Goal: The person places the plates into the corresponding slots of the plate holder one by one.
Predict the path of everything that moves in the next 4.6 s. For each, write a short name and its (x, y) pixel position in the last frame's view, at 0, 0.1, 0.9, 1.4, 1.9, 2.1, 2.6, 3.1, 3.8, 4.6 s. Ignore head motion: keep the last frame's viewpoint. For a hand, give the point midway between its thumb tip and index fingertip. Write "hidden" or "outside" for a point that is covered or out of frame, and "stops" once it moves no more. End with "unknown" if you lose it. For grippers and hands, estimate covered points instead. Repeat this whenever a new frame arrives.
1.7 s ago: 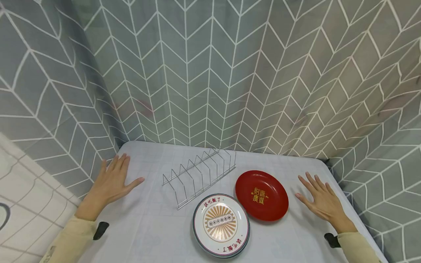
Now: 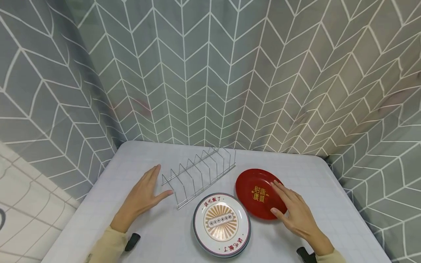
white plate with orange sunburst: (221, 223) (221, 223) (221, 223) (221, 223) (223, 221) (226, 219) (233, 214) (232, 191) (215, 168) (189, 169)
right hand: (271, 198) (264, 199) (226, 199) (228, 202) (228, 200) (230, 195) (240, 191) (247, 177) (231, 156) (197, 158)

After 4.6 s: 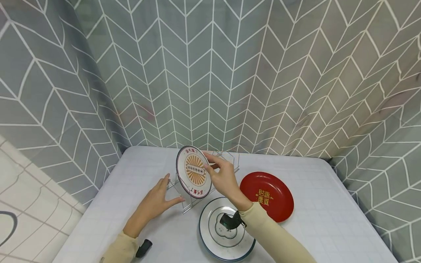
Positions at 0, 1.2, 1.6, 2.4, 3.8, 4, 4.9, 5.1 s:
white plate with thin blue rim and black flower emblem: (227, 227) (227, 227) (227, 227) (227, 227) (228, 226) (230, 223) (235, 216) (233, 202)
right hand: (202, 161) (193, 169) (193, 170) (230, 185) (231, 202) (232, 198) (244, 194) (247, 187)

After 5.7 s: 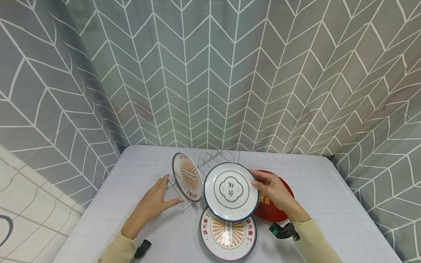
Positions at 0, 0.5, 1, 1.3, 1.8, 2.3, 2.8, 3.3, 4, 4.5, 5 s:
white plate with thin blue rim and black flower emblem: (231, 191) (230, 163) (223, 156) (215, 157) (201, 167) stops
red plate with gold characters: (268, 196) (268, 196) (268, 196) (268, 196) (268, 196) (268, 196) (268, 196) (268, 196) (269, 195) (277, 194) (283, 193)
right hand: (249, 178) (251, 153) (240, 145) (228, 144) (208, 155) (201, 161) (202, 162) (226, 182) (237, 188) (249, 189) (253, 191)

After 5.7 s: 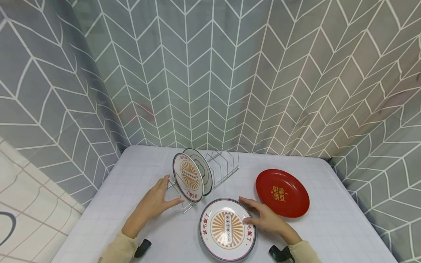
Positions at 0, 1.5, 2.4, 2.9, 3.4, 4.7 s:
white plate with orange sunburst: (227, 229) (235, 222) (240, 197) (243, 185) (232, 163) (207, 166)
right hand: (239, 212) (248, 202) (259, 188) (263, 177) (249, 154) (213, 160)

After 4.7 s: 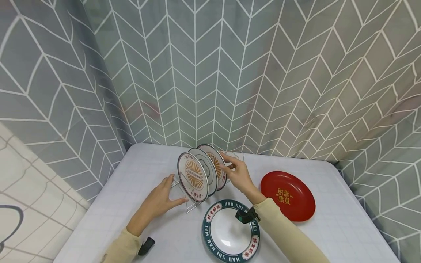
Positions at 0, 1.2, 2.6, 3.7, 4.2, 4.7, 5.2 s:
white plate with wide teal lettered rim: (231, 231) (231, 231) (231, 231) (232, 230) (232, 229) (233, 227) (239, 224)
right hand: (219, 161) (228, 167) (246, 215) (245, 215) (246, 214) (246, 213) (254, 206)

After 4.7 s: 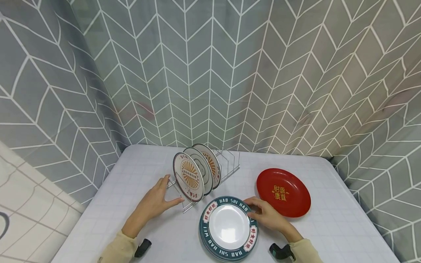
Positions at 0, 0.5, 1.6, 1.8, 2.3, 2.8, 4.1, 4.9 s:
white plate with wide teal lettered rim: (229, 226) (236, 222) (245, 201) (245, 200) (249, 196) (251, 168) (224, 155) (215, 161)
right hand: (242, 211) (250, 203) (263, 188) (264, 188) (269, 184) (272, 158) (235, 147) (222, 153)

